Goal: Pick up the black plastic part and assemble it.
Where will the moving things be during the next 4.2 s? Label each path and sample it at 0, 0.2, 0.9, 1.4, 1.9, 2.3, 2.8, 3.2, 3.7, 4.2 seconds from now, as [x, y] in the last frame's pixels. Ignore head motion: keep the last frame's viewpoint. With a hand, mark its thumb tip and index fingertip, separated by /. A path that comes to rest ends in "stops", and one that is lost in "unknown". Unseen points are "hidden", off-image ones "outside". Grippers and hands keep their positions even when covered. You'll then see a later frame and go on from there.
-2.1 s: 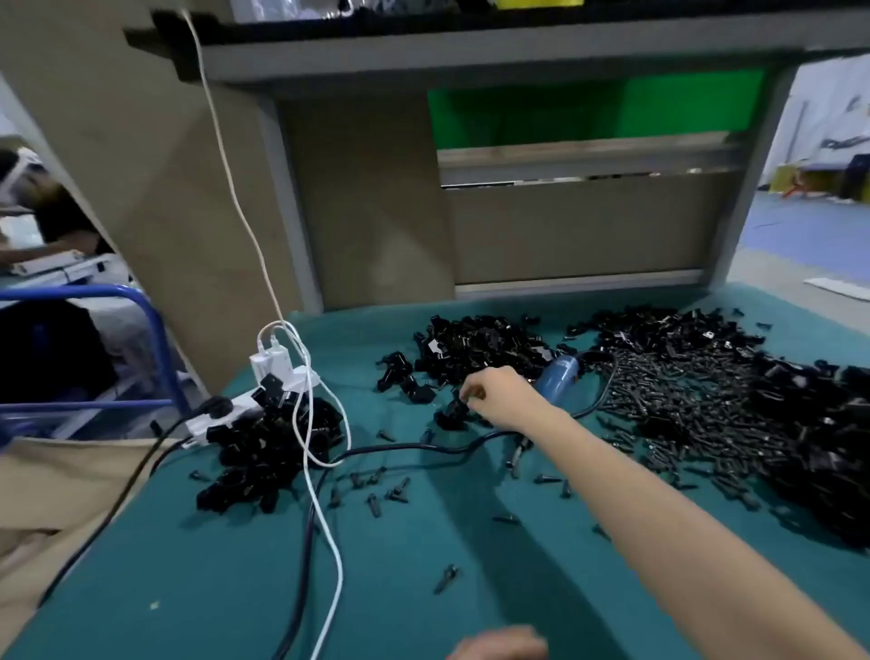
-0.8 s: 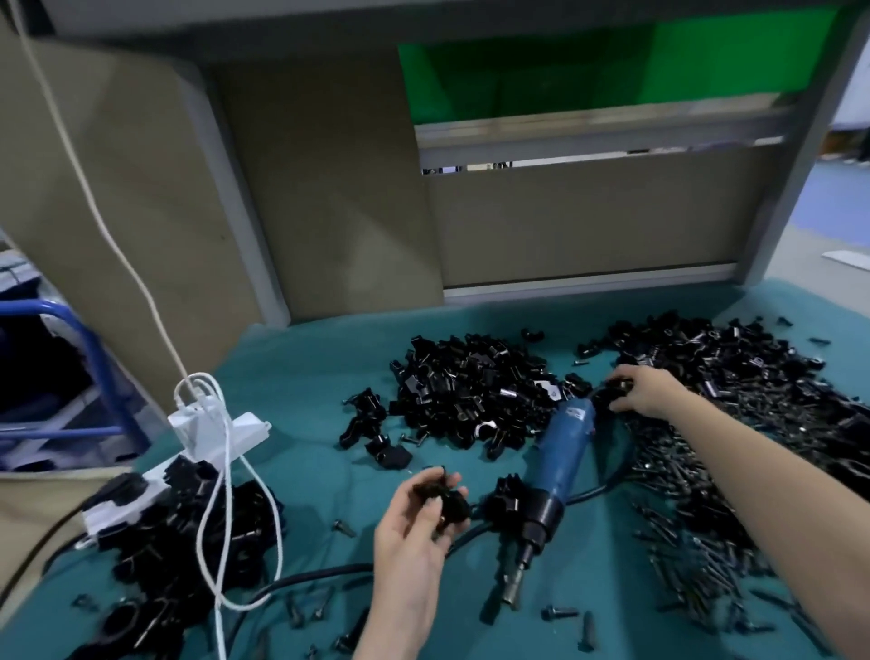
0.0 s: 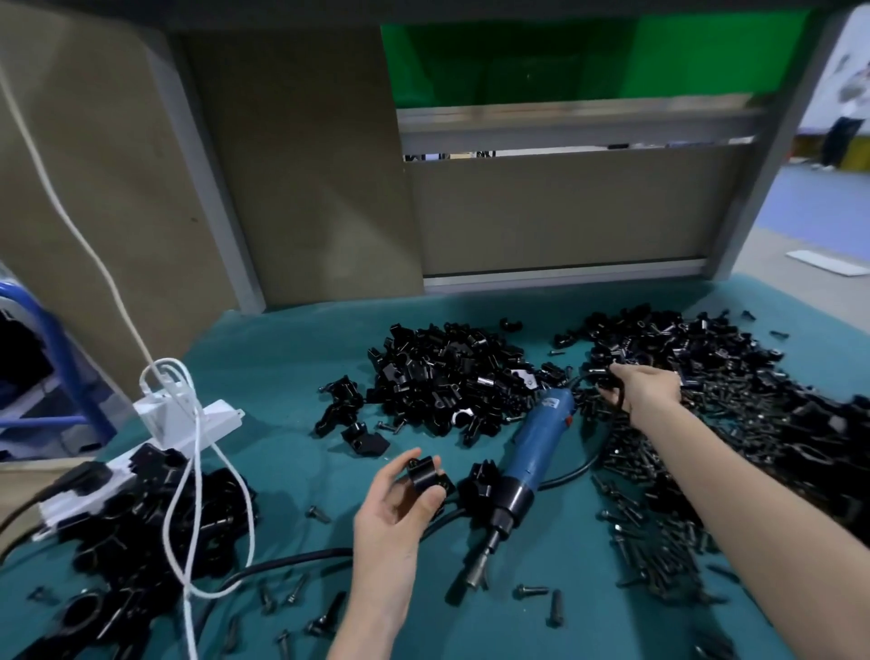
black plastic clamp part: [426, 475] [426, 486] [441, 499] [409, 510] [422, 540] outside outside [435, 541] [412, 544] [420, 553]
left hand: [449, 495]/[424, 453] [460, 500]/[429, 471] [434, 525]/[438, 481] [427, 522]/[431, 496] [428, 523]/[428, 503] [426, 518]/[422, 501] [421, 531]/[403, 519] [431, 561]/[425, 536] [425, 557]/[418, 539] [427, 571]/[419, 534]
right hand: [609, 371]/[614, 375] [664, 361]/[657, 354] [454, 490]/[438, 480] [428, 525]/[416, 504] [450, 523]/[443, 503] [451, 518]/[442, 508] outside/[434, 659] [425, 563]/[417, 509] [418, 560]/[409, 528] [425, 565]/[405, 528]

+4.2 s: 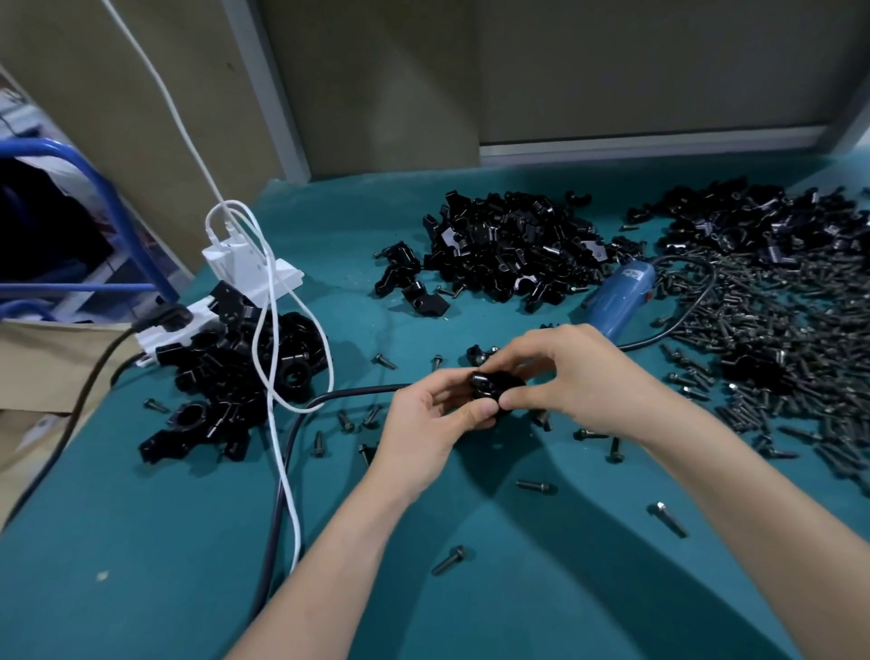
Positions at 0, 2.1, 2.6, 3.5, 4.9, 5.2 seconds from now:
black plastic clamp part: [492, 388] [512, 393] [508, 399] [521, 407] [517, 396] [518, 394]
left hand: [495, 406]/[489, 374] [522, 409]/[508, 386] [530, 417]/[522, 383] [520, 431]/[522, 392] [514, 419]/[509, 380] [515, 421]/[510, 383]
right hand: [495, 400]/[476, 368] [491, 342]/[492, 336] [511, 385]/[520, 386] [520, 405]/[530, 404] [763, 315]/[765, 318] [794, 304]/[785, 302]

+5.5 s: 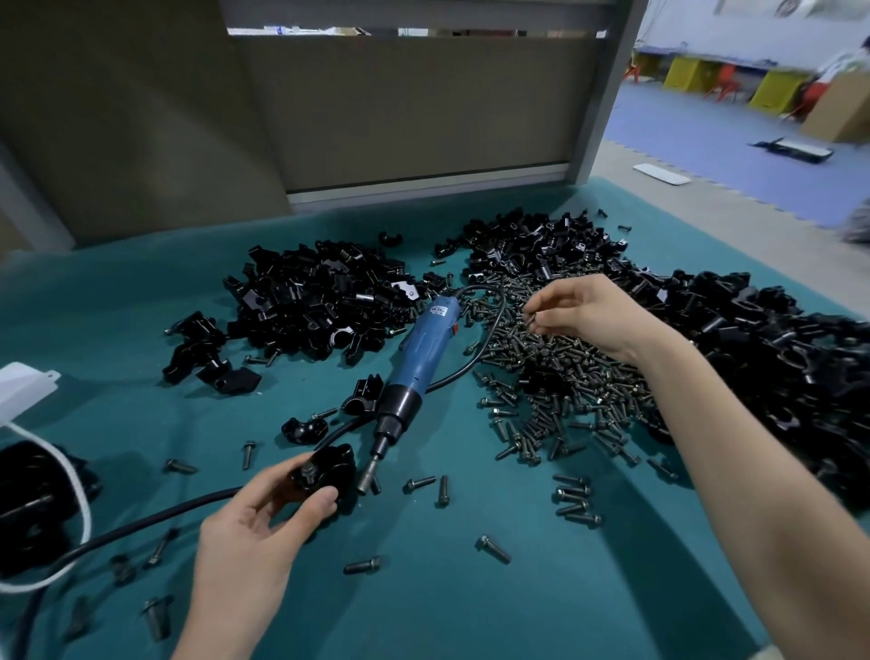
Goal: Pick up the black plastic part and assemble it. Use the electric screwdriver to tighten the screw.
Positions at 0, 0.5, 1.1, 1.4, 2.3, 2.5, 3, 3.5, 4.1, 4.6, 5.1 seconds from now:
black plastic clamp part: [328, 475] [329, 475] [329, 474] [331, 476] [334, 472] [335, 472] [337, 474] [324, 475] [303, 479] stops
left hand: [333, 498]/[322, 463] [336, 497]/[324, 460] [341, 496]/[327, 460] [340, 498]/[325, 459] [341, 493]/[325, 458] [340, 493]/[323, 458] [345, 495]/[330, 456] [340, 490]/[317, 447] [349, 456]/[328, 406] [340, 451]/[331, 456] [335, 449]/[336, 464]
right hand: [540, 323]/[529, 315] [506, 296]/[499, 294] [478, 298]/[472, 302] [482, 301]/[474, 300] [364, 428]/[351, 431] [349, 424]/[339, 428] [347, 446]/[349, 440] [317, 447]/[332, 453] [314, 435]/[307, 457] [306, 442]/[306, 476] [398, 340]/[439, 366]

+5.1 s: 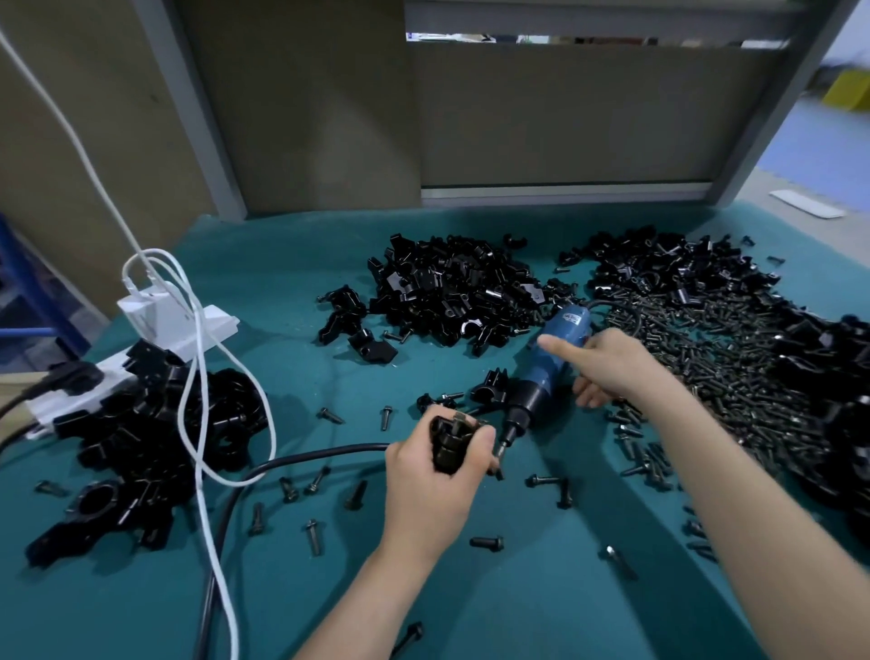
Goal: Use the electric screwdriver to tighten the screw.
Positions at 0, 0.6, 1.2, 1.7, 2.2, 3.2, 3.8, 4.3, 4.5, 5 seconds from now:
black plastic clamp part: [453, 442] [427, 432] [437, 435] [442, 441] [442, 442] [435, 439] [434, 455] [438, 434] [436, 438] [433, 443]
blue electric screwdriver: [544, 365] [580, 327] [592, 302] [592, 297] [597, 295] [591, 290] [602, 292] [607, 310] [594, 305] [586, 305]
left hand: [491, 428]/[481, 442] [459, 418]/[465, 439] [466, 428]/[459, 451] [472, 435]/[460, 458] [471, 436]/[460, 455] [463, 428]/[453, 452] [451, 414]/[454, 456] [484, 443]/[470, 449] [476, 442]/[461, 453] [474, 446]/[461, 459]
right hand: [534, 339]/[566, 372] [584, 290]/[566, 304] [612, 246]/[588, 258] [602, 247]/[583, 253] [625, 245]/[584, 246] [590, 239]/[574, 246] [633, 254]/[592, 244] [638, 269]/[613, 266] [617, 262]/[597, 262] [603, 260]/[585, 261]

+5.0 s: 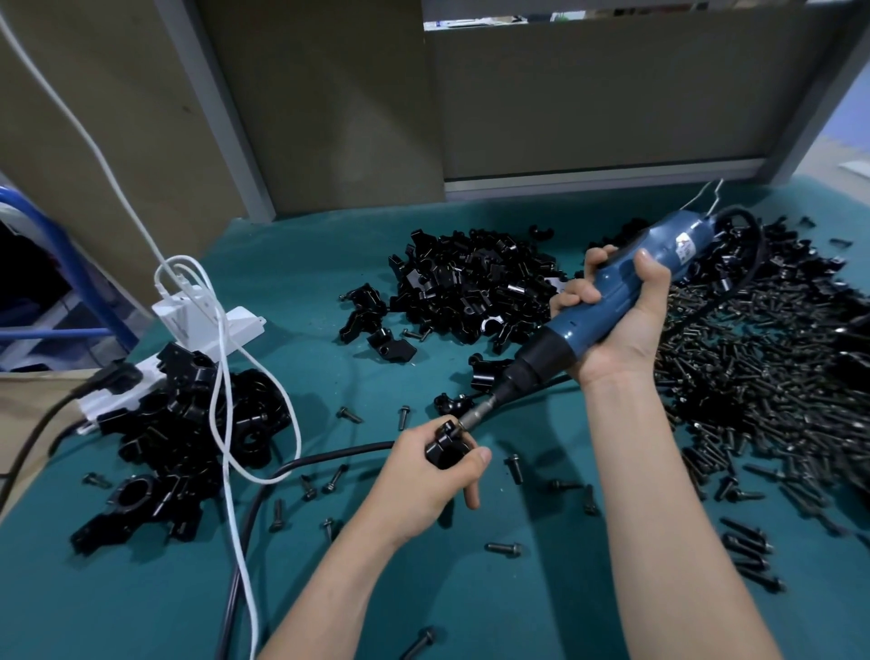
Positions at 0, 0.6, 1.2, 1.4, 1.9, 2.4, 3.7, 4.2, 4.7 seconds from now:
black plastic clamp part: [447, 445] [446, 456] [454, 456] [443, 466] [447, 425] [455, 443] [464, 452] [459, 470] [453, 483]
blue electric screwdriver: [610, 301] [609, 297] [636, 295] [648, 297] [651, 298] [637, 291] [633, 291] [629, 297] [639, 291]
left hand: [488, 450]/[476, 462] [481, 449]/[458, 464] [462, 412]/[499, 461] [467, 439]/[484, 434] [431, 396]/[470, 416] [462, 425]/[482, 426] [467, 423]/[481, 441] [460, 419]/[484, 458] [476, 463]/[494, 451]
right hand: [627, 253]/[608, 255] [647, 257]/[609, 245] [673, 259]/[632, 245] [694, 264]/[650, 247] [694, 261]/[653, 251] [660, 241]/[630, 242] [665, 240]/[619, 240] [664, 255]/[622, 244] [671, 249]/[627, 240]

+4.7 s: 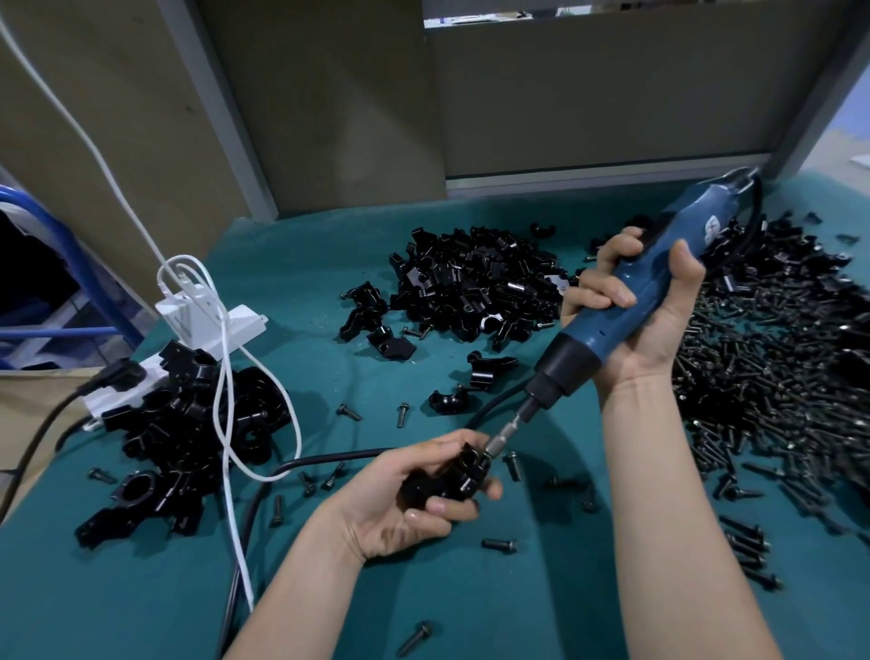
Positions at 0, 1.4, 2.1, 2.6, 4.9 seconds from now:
black plastic clamp part: [449, 479] [446, 394] [458, 393] [462, 388] hidden
blue electric screwdriver: [635, 288] [625, 310] [610, 333] [620, 343] hidden
left hand: [472, 460]/[491, 448] [425, 389]/[463, 411] [421, 404]/[429, 384] [480, 395]/[482, 358] unknown
right hand: [666, 246]/[624, 237] [651, 262]/[632, 266] [631, 285]/[613, 292] [649, 294]/[625, 297] unknown

